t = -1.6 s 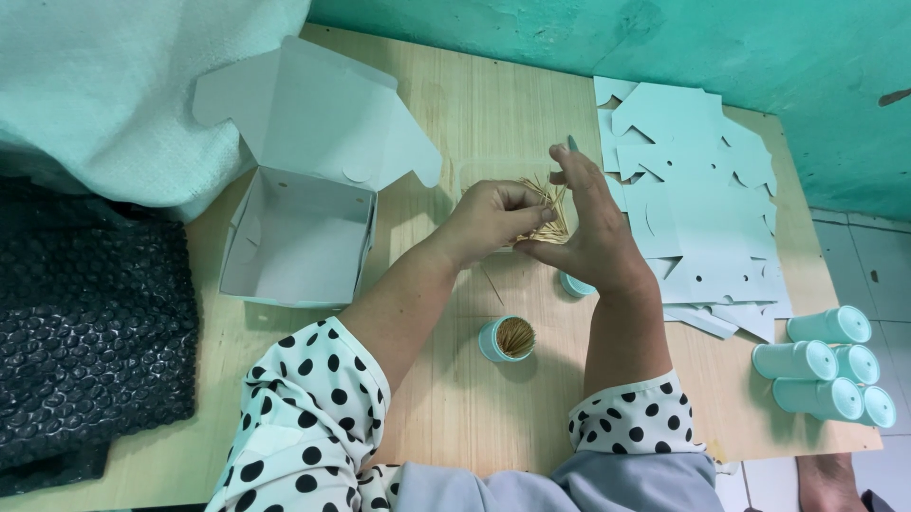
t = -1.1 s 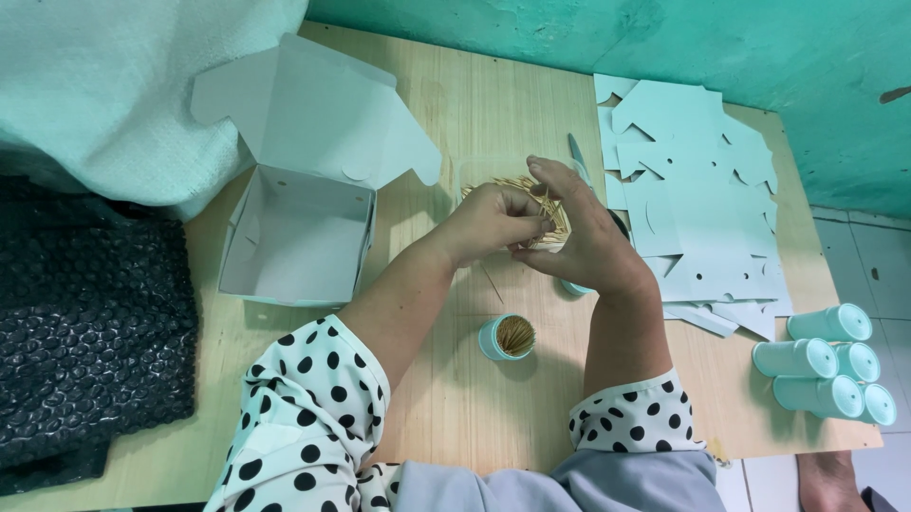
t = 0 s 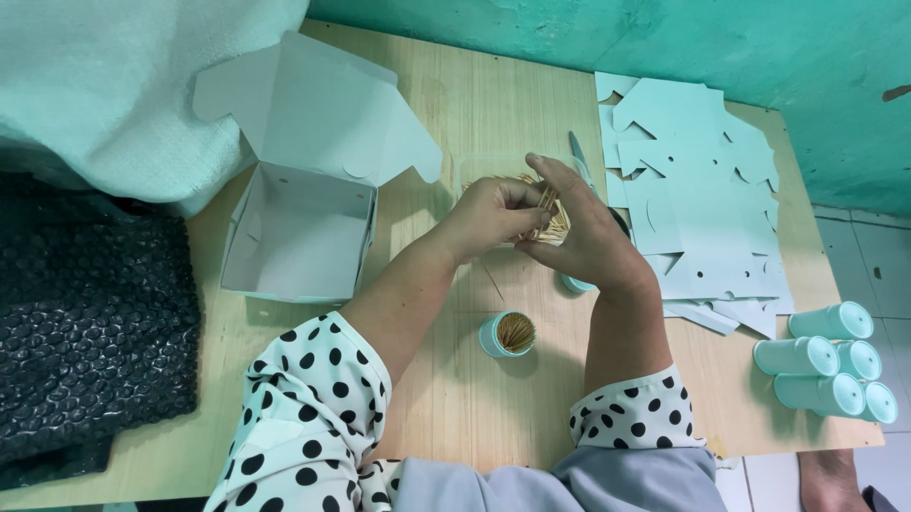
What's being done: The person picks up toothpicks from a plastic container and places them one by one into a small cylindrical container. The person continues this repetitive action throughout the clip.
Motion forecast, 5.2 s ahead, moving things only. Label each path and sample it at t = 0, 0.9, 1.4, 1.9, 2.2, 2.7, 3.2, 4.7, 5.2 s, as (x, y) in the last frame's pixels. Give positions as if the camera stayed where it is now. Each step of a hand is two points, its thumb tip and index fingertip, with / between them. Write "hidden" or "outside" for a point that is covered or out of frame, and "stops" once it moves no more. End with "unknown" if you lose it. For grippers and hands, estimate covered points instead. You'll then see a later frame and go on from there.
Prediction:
small bunch of toothpicks: (542, 205) (549, 321) (511, 340) hidden hidden hidden hidden hidden hidden
left hand: (556, 219)/(553, 217) (548, 331)/(555, 331) (494, 336)/(506, 329) (498, 344)/(507, 325) (505, 355)/(515, 332) (506, 355)/(511, 334) (523, 235)/(522, 228) (501, 205)/(511, 179) (529, 199)/(525, 167)
right hand: (518, 246)/(533, 158) (552, 320)/(553, 310) (519, 333)/(520, 331) (534, 330)/(520, 321) (547, 328)/(530, 326) (547, 326)/(525, 336) (551, 227)/(544, 217) (541, 213)/(539, 207) (558, 199)/(552, 199)

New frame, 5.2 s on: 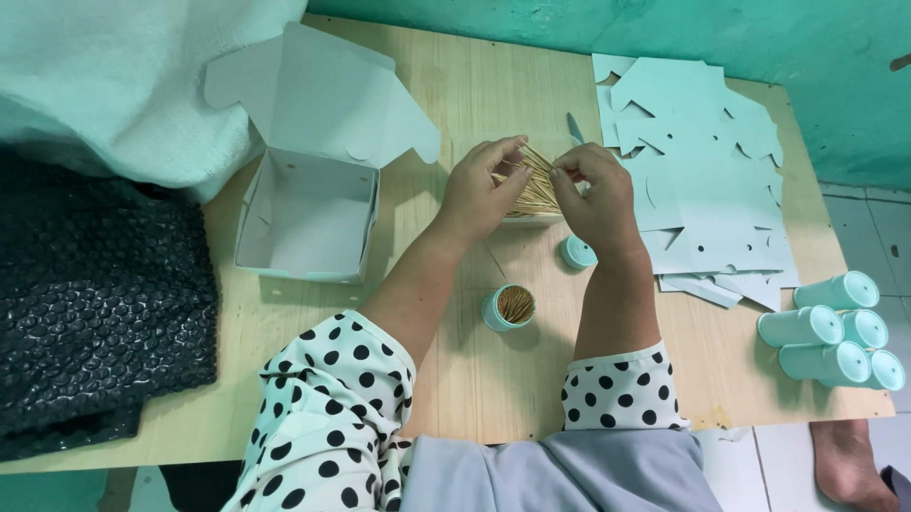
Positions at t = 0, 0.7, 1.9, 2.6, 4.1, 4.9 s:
small bunch of toothpicks: (538, 159) (530, 161) (533, 323) (535, 343) (518, 309) hidden
left hand: (529, 171)/(524, 140) (533, 157)/(539, 157) (545, 325)/(539, 326) (541, 345)/(540, 335) (507, 301)/(520, 293) (496, 307)/(508, 287)
right hand: (557, 171)/(551, 170) (539, 177)/(531, 181) (505, 374)/(545, 314) (504, 372)/(538, 334) (529, 295)/(528, 301) (535, 307)/(523, 280)

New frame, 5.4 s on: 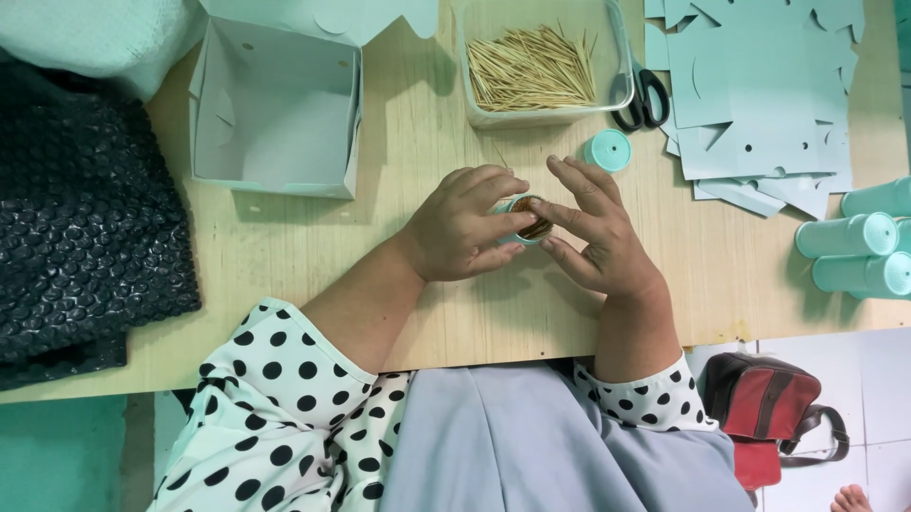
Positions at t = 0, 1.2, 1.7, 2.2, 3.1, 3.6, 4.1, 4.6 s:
left hand: (524, 249)/(537, 217) (540, 175)/(546, 163) (532, 49)/(541, 41) (528, 37)/(519, 63) (539, 42)/(540, 35) (568, 52)/(572, 50) (560, 46)/(564, 53) (568, 36)/(565, 40)
right hand: (541, 239)/(529, 202) (598, 132)/(594, 115) (563, 41)/(572, 34) (561, 50)/(564, 49) (574, 30)/(570, 29) (571, 26)/(570, 28) outside (539, 96)/outside

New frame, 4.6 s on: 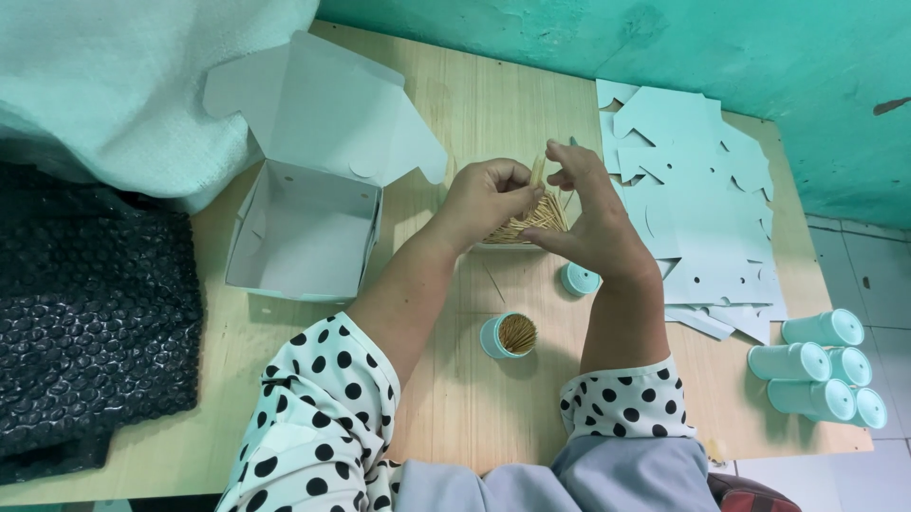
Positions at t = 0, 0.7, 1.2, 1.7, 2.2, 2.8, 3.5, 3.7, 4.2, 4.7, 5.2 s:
small bunch of toothpicks: (535, 181) (540, 207) (558, 302) (525, 339) (509, 340) hidden hidden hidden hidden hidden hidden
left hand: (540, 194)/(538, 196) (544, 213)/(546, 210) (562, 316)/(565, 318) (500, 337)/(524, 331) (484, 330)/(511, 329) (499, 347)/(518, 332) (500, 347)/(512, 333) (501, 349)/(514, 335) (499, 346)/(514, 331) (522, 242)/(535, 239) (515, 198)/(520, 187)
right hand: (518, 234)/(551, 144) (518, 244)/(548, 162) (566, 302)/(562, 292) (533, 337)/(535, 337) (514, 335)/(518, 337) (543, 338)/(525, 318) (534, 347)/(520, 330) (533, 347)/(520, 328) (536, 334)/(522, 317) (561, 238)/(552, 229) (531, 196)/(530, 193)

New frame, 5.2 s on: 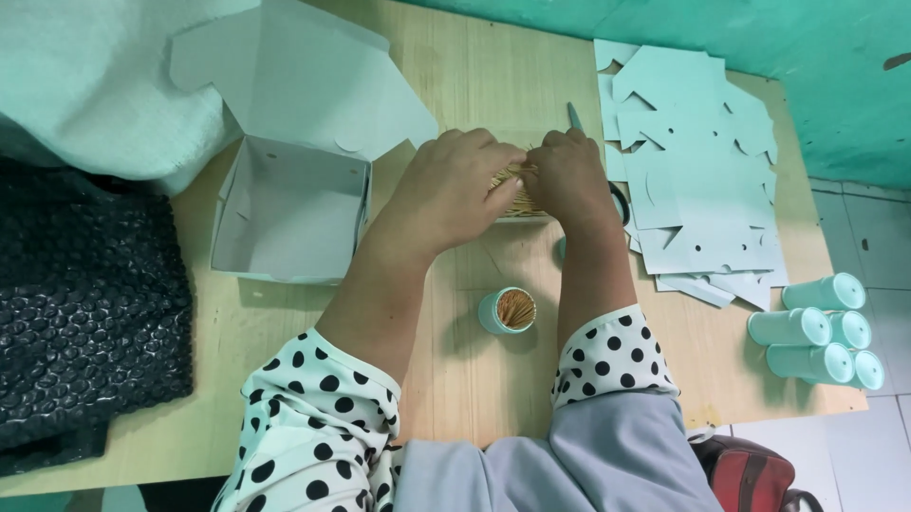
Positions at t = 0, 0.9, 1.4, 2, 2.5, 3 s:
small bunch of toothpicks: hidden (543, 145) (543, 151) (565, 139) (562, 138) (557, 143)
left hand: (516, 175)/(521, 163) (540, 136)/(547, 128) (535, 137)/(539, 145) (565, 156)/(559, 160) (555, 160)/(559, 160) (557, 162)/(558, 160)
right hand: (531, 171)/(530, 168) (542, 160)/(546, 157) (549, 167)/(547, 160) (560, 143)/(560, 145) (560, 153)/(580, 108) (512, 202)/(571, 82)

